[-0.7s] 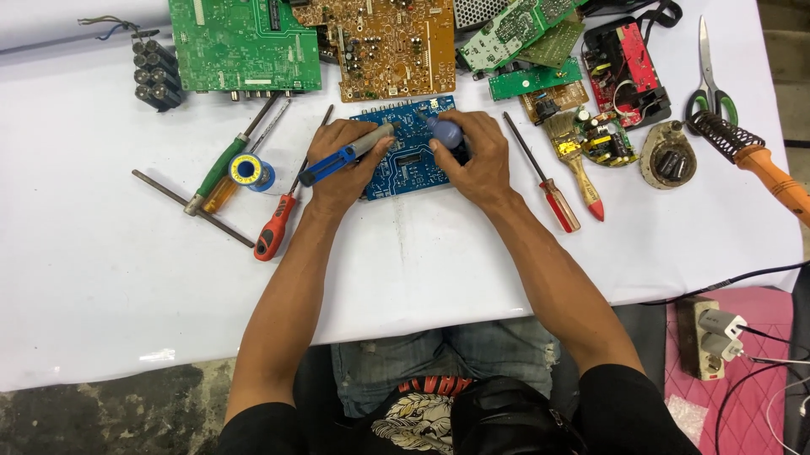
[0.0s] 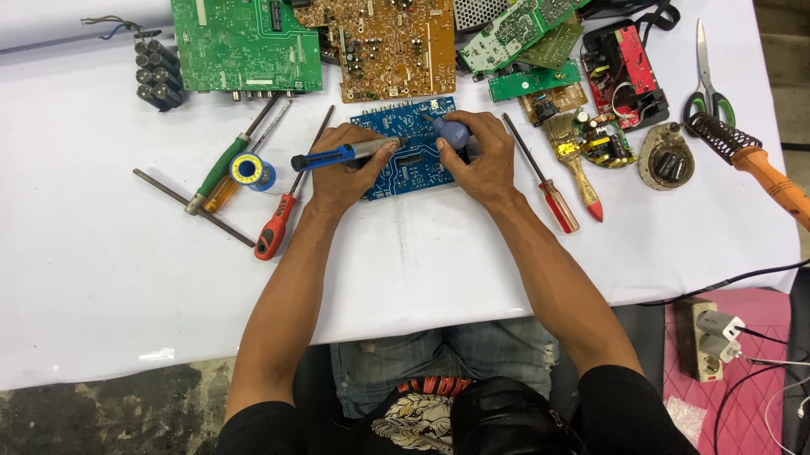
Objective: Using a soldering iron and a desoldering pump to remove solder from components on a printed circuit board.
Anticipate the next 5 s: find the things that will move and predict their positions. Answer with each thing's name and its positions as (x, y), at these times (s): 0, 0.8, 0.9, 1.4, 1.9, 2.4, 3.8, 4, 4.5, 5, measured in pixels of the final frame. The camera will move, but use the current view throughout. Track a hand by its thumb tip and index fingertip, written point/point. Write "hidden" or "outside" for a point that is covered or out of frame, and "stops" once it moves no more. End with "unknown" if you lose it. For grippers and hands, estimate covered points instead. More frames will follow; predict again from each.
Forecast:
soldering iron with blue-violet handle: (452, 133) (448, 140) (446, 141) (442, 138) (436, 146) (436, 144) (440, 142) (438, 147) (447, 139) (433, 147)
right hand: (438, 141)/(445, 120) (437, 146)/(442, 127) (436, 148)/(441, 128) (431, 147)/(437, 124) (423, 156)/(428, 131) (426, 152)/(431, 128) (425, 152)/(432, 127) (427, 153)/(434, 129) (432, 147)/(439, 124) (420, 155)/(425, 131)

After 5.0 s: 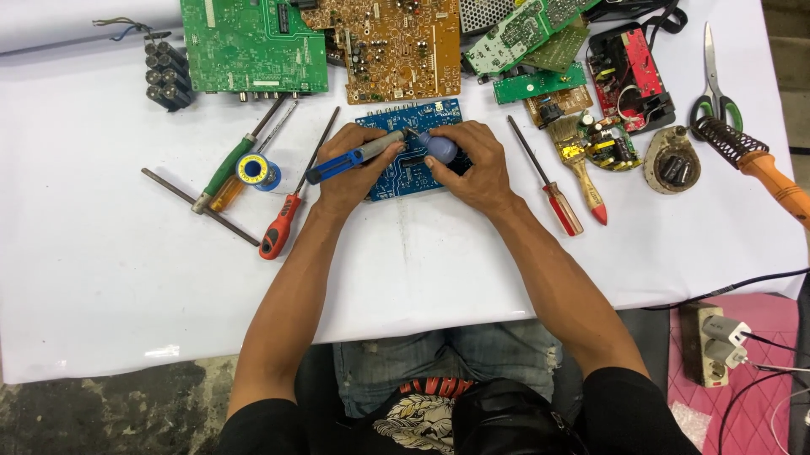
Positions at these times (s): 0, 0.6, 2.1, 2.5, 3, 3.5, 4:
blue and silver desoldering pump: (354, 157) (353, 140) (359, 143) (359, 139) (361, 142) (364, 143) (369, 148)
soldering iron with blue-violet handle: (438, 148) (442, 141) (445, 137) (453, 142) (453, 133) stops
right hand: (425, 156)/(431, 133) (433, 150)/(439, 125) (433, 147)/(439, 121) (440, 148)/(445, 128) (439, 145)/(447, 119) (446, 142)/(452, 121) (451, 140)/(455, 117)

